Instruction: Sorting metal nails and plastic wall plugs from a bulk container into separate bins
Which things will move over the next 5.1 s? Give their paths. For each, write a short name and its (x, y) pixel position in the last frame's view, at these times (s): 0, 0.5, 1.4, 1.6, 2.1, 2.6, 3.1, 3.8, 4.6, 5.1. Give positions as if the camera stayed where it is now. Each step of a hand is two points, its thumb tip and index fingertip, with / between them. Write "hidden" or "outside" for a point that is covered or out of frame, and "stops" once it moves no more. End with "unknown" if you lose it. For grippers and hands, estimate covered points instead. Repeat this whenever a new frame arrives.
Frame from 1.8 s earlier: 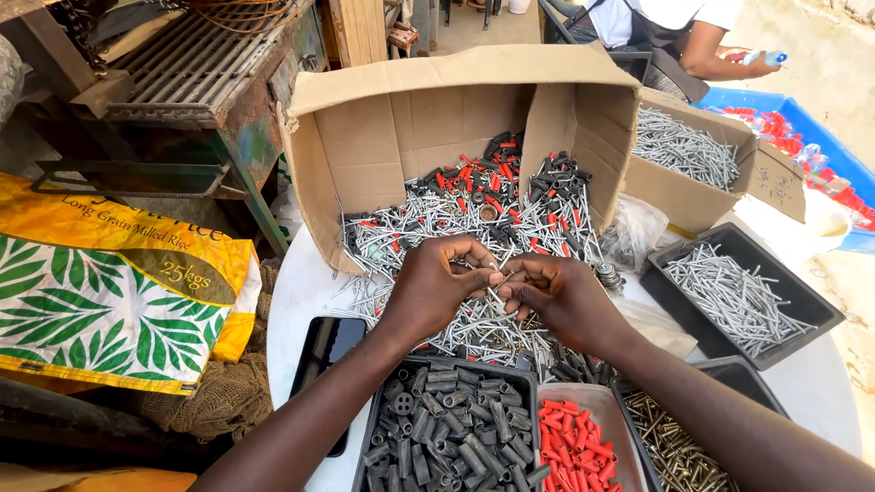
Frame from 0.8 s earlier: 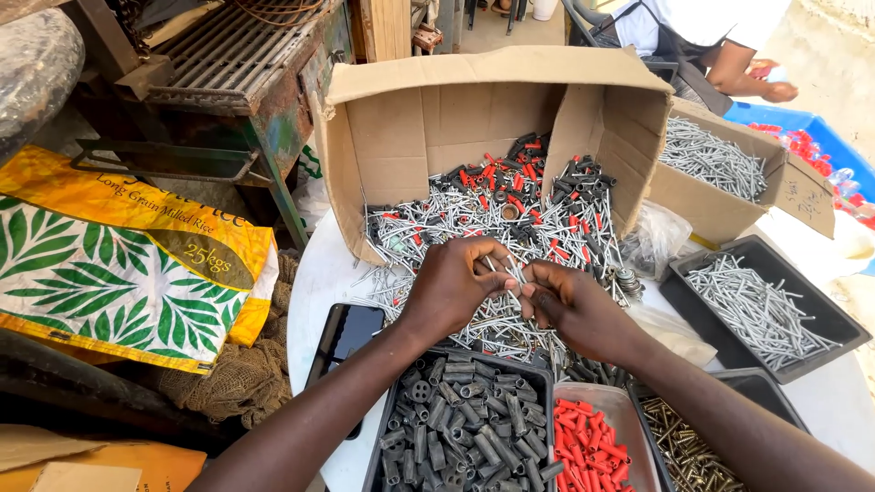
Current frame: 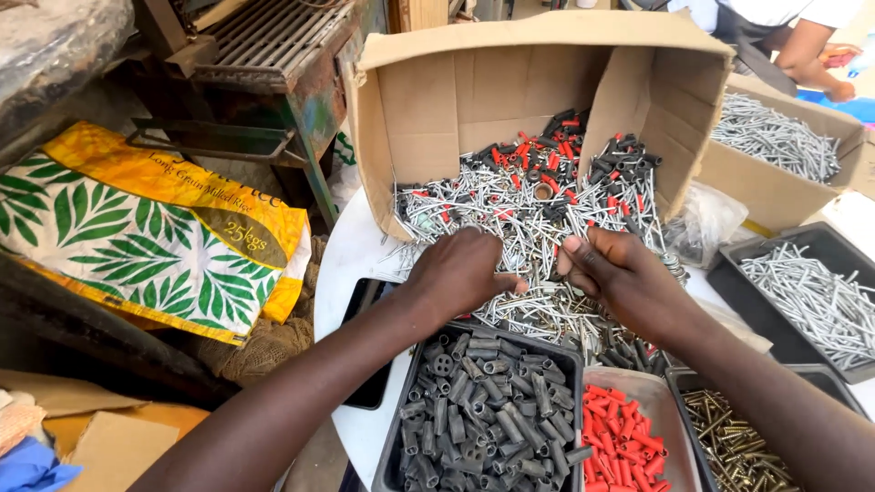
bunch of silver nails: (581, 242) (590, 239) (568, 262) (570, 247) (572, 247) (565, 237) (594, 232) (594, 229) (633, 215) (637, 216)
left hand: (519, 289)/(488, 272) (510, 279)/(499, 280) (548, 263)/(551, 260) (551, 242)/(553, 241) (560, 240)/(557, 224) (544, 229)/(542, 217) (502, 305)/(507, 289) (548, 239)/(555, 233) (480, 298)/(484, 285) (487, 276)/(482, 273)
right hand: (562, 235)/(575, 280) (580, 224)/(588, 272) (558, 264)/(550, 282) (567, 254)/(563, 276) (567, 246)/(556, 272) (563, 248)/(569, 284) (582, 228)/(587, 263) (585, 238)/(562, 239) (610, 210)/(594, 240) (615, 209)/(600, 239)

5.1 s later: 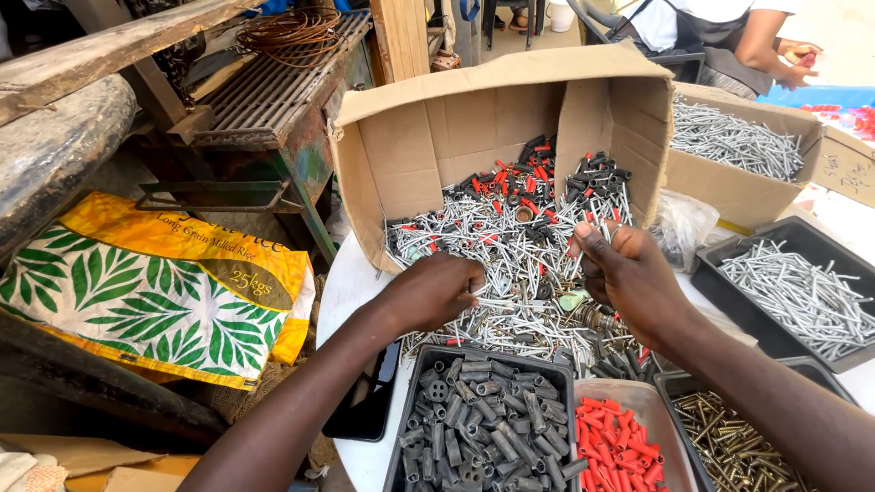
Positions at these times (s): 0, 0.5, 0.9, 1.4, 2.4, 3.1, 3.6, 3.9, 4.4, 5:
bunch of silver nails: (599, 232) (653, 183) (828, 207) hidden hidden hidden hidden hidden hidden hidden
small bunch of silver nails: (479, 288) (534, 249) (735, 233) hidden hidden hidden hidden hidden hidden hidden
few silver nails: hidden hidden hidden hidden hidden hidden hidden hidden (554, 265) (555, 241)
left hand: (471, 301)/(466, 299) (533, 253)/(534, 255) (731, 240)/(716, 248) (723, 237)/(728, 251) (492, 327)/(499, 316) (491, 320)/(503, 317) (513, 333)/(506, 330) (511, 331)/(502, 332) (523, 306)/(519, 306) (540, 248)/(530, 246)
right hand: (578, 227)/(568, 257) (643, 173)/(628, 208) (811, 211)/(836, 259) (862, 273)/(831, 283) (535, 334)/(537, 317) (544, 329)/(550, 327) (544, 324)/(553, 328) (545, 322)/(553, 321) (557, 278)/(556, 287) (554, 247)/(547, 233)

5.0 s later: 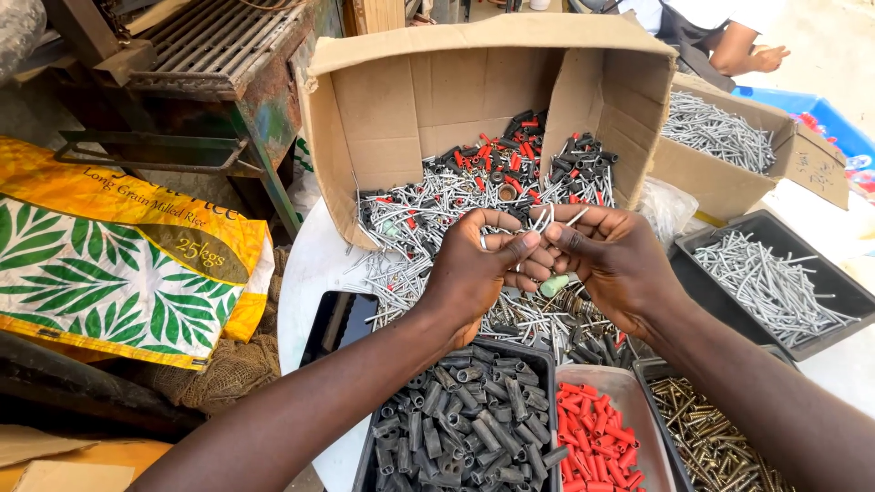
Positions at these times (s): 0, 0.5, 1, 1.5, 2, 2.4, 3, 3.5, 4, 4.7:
few silver nails: (550, 225) (591, 203) hidden hidden hidden hidden hidden hidden hidden hidden
bunch of silver nails: hidden hidden hidden hidden hidden hidden hidden (440, 225) (446, 185) (642, 231)
left hand: (534, 232)/(521, 229) (540, 235)/(532, 240) (467, 319)/(467, 315) (431, 343)/(442, 325) (418, 287)/(428, 260) (419, 246)/(442, 211) (441, 238)/(446, 215) (433, 225)/(439, 224) (452, 163)/(459, 178) (669, 197)/(658, 206)
right hand: (549, 231)/(540, 216) (581, 207)/(575, 207) (782, 260)/(808, 282) (694, 287)/(695, 272) (498, 267)/(497, 244) (456, 272)/(461, 221) (477, 261)/(467, 225) (492, 242)/(481, 235) (508, 216)/(496, 206) (775, 229)/(765, 231)

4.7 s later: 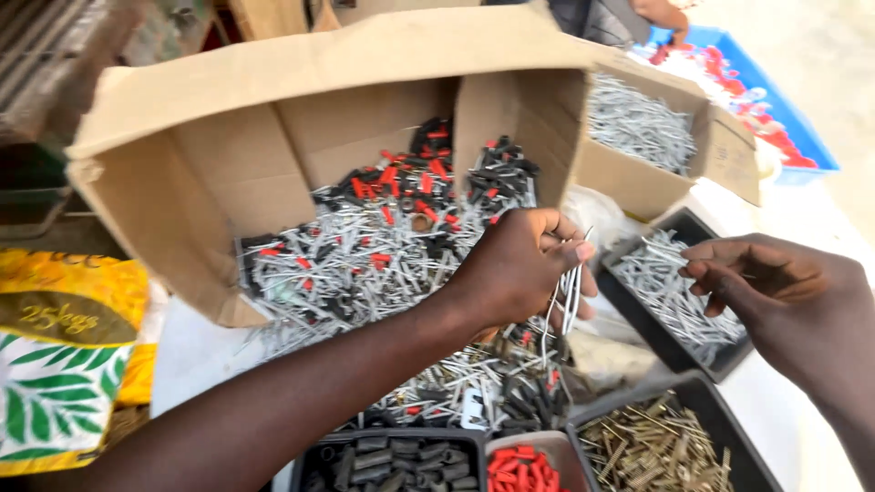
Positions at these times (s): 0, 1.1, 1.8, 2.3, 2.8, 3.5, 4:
bunch of silver nails: hidden hidden hidden hidden (342, 324) (376, 296) (386, 315)
left hand: (594, 245)/(583, 254) (602, 222)/(620, 222) (271, 358)/(318, 336) (313, 404)/(331, 331) (348, 381)/(344, 331) (387, 297)/(391, 284) (373, 262)/(406, 284)
right hand: (699, 262)/(690, 263) (701, 312)/(691, 296) (400, 385)/(402, 353) (438, 387)/(434, 361) (436, 396)/(436, 372) (451, 344)/(457, 357) (461, 325)/(442, 326)

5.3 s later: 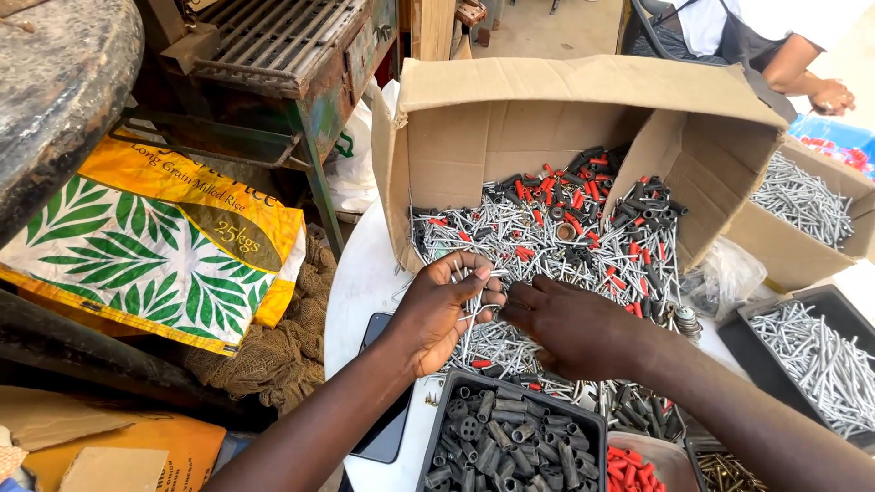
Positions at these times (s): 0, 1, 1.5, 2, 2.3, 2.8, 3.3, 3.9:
bunch of silver nails: (473, 298) (472, 300) (473, 304) (472, 308) (471, 310) (470, 313) (466, 314) (471, 305)
few silver nails: hidden (586, 273) (588, 276) (598, 266) (553, 305) (552, 310) (562, 313) (620, 271)
left hand: (487, 271)/(488, 271) (483, 278)/(488, 279) (483, 282)/(489, 281) (482, 285)/(487, 286) (480, 288)/(485, 286) (480, 290)/(484, 290) (478, 292)/(482, 293) (489, 284)/(483, 286)
right hand: (541, 359)/(512, 323) (580, 286)/(571, 278) (581, 295)/(571, 284) (591, 289)/(578, 278) (544, 317)/(544, 301) (544, 337)/(553, 308) (571, 326)/(570, 311) (606, 277)/(612, 296)

